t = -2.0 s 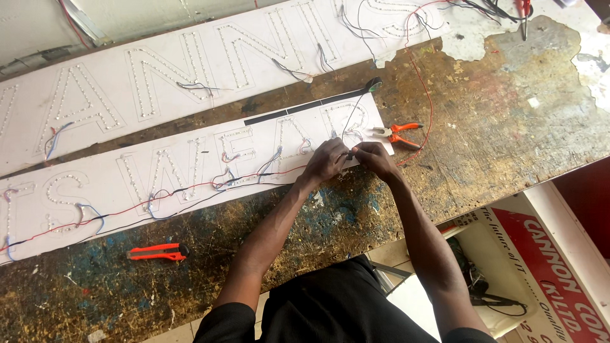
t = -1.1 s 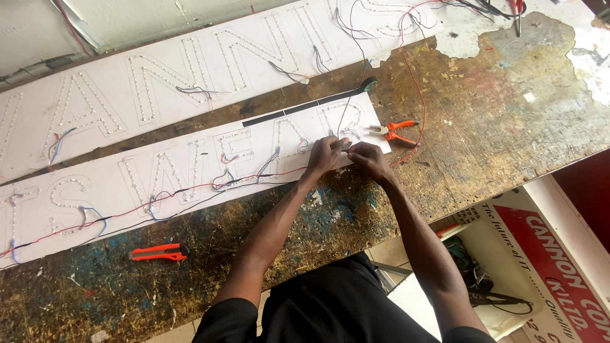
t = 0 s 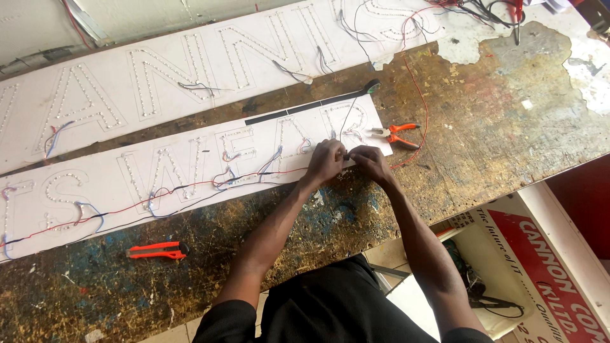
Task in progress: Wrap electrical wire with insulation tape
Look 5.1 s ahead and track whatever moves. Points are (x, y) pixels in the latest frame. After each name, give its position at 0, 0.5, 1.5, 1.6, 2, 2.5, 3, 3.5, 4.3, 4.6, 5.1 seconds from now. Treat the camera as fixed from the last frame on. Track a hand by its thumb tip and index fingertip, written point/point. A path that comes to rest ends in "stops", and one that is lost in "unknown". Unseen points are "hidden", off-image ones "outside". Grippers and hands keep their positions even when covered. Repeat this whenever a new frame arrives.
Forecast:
short piece of black insulation tape: (346, 155) (348, 160) (340, 146) (340, 144) (341, 153) (345, 158) (343, 158) (343, 153) (345, 158) (342, 159) (339, 154)
left hand: (340, 157)/(344, 155) (346, 154)/(347, 153) (338, 146)/(336, 140) (337, 147)/(335, 139) (336, 155)/(345, 146) (342, 159)/(348, 148) (343, 157)/(345, 158) (338, 146)/(336, 152) (343, 156)/(346, 158) (342, 151)/(340, 154) (340, 147)/(341, 148)
right hand: (350, 153)/(346, 150) (352, 152)/(349, 151) (345, 156)/(342, 153) (345, 154)/(341, 154) (347, 157)/(341, 154) (348, 154)/(347, 163) (349, 155)/(348, 160) (350, 153)/(346, 157) (349, 159)/(343, 159) stops

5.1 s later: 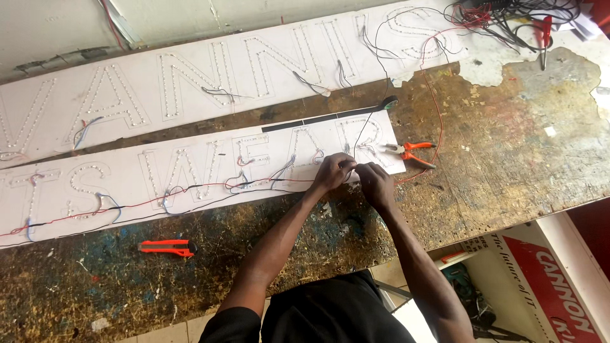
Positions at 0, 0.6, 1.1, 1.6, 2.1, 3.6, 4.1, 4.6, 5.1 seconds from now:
left hand: (355, 160)/(357, 160) (345, 174)/(358, 150) (348, 170)/(358, 167) (359, 174)/(358, 178) (354, 170)/(352, 171) (352, 170)/(353, 173) (351, 170)/(354, 173) (350, 177)/(351, 177) (351, 169)/(354, 166)

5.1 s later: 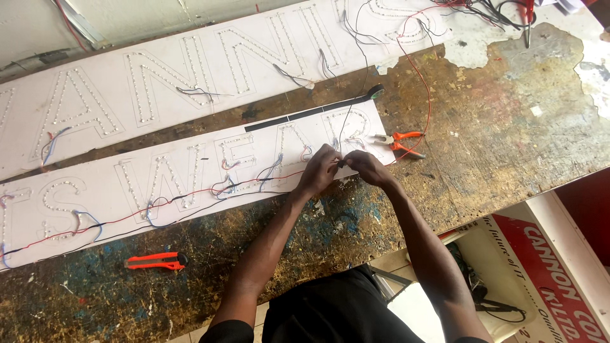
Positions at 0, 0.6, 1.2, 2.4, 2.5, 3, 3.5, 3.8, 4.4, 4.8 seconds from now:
right hand: (347, 162)/(342, 162) (343, 167)/(339, 167) (346, 164)/(343, 165) (348, 164)/(348, 165) (350, 163)/(349, 164) (349, 161)/(352, 162) (353, 160)/(353, 157) (357, 159)/(355, 158) (360, 157)/(354, 155) (360, 154)/(356, 155)

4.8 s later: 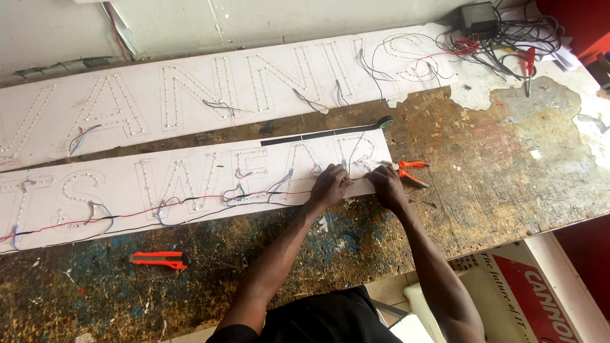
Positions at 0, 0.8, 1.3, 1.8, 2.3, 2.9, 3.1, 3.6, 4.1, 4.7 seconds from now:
orange utility knife: (160, 260) (160, 260) (160, 260) (160, 260) (160, 260) (160, 260) (160, 260) (160, 260) (149, 257) (286, 172)
left hand: (355, 182)/(346, 182) (352, 181)/(345, 182) (341, 181)/(346, 169) (346, 179)/(349, 172) (350, 182)/(350, 183) (277, 175)/(278, 168) (219, 203)/(216, 190) (139, 241)/(143, 237) (124, 260)/(119, 251) (150, 245)/(147, 242)
right hand: (366, 177)/(362, 177) (429, 166)/(422, 167) (379, 178)/(376, 170) (354, 183)/(351, 177) (352, 183)/(353, 181) (355, 182)/(354, 177) (354, 182)/(353, 177) (284, 201)/(280, 196) (162, 272)/(151, 237) (275, 186)/(285, 162)

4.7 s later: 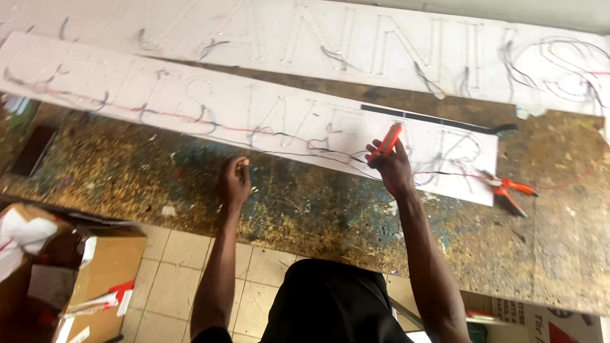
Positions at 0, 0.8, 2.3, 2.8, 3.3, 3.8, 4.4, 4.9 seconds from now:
orange utility knife: (388, 143) (419, 143) (416, 143) stops
left hand: (246, 160)/(245, 157) (399, 129)/(404, 122) (402, 131)/(407, 121) stops
right hand: (372, 153)/(388, 134) (416, 148)/(421, 140) (416, 141)/(420, 139) stops

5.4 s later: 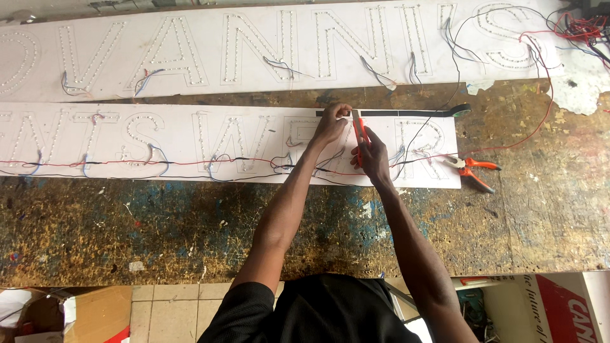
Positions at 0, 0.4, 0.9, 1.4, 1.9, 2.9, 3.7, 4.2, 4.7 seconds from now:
orange utility knife: (360, 132) (362, 133) (385, 126) (381, 125) (380, 125) (378, 127) (376, 134) stops
black wire: (417, 132) (417, 132) (417, 132) (417, 132) (417, 132) (417, 132) (438, 153) (453, 159) (506, 184)
strip of black insulation tape: (335, 112) (331, 112) (323, 102) (315, 95) (349, 91) (343, 153) (390, 173) hidden hidden
left hand: (346, 122)/(353, 107) (344, 112)/(345, 106) (330, 101)/(315, 93) (323, 93)/(310, 83) (352, 89)/(350, 77) (349, 148)/(356, 138) (390, 185)/(387, 183) (386, 174)/(386, 175) (384, 173)/(386, 177)
right hand: (361, 136)/(365, 126) (362, 137)/(365, 126) (381, 133)/(389, 122) (377, 135)/(387, 122) (375, 138)/(386, 125) (378, 144)/(371, 148) (402, 179)/(398, 176) (422, 172)/(419, 170) (536, 161)/(528, 169)

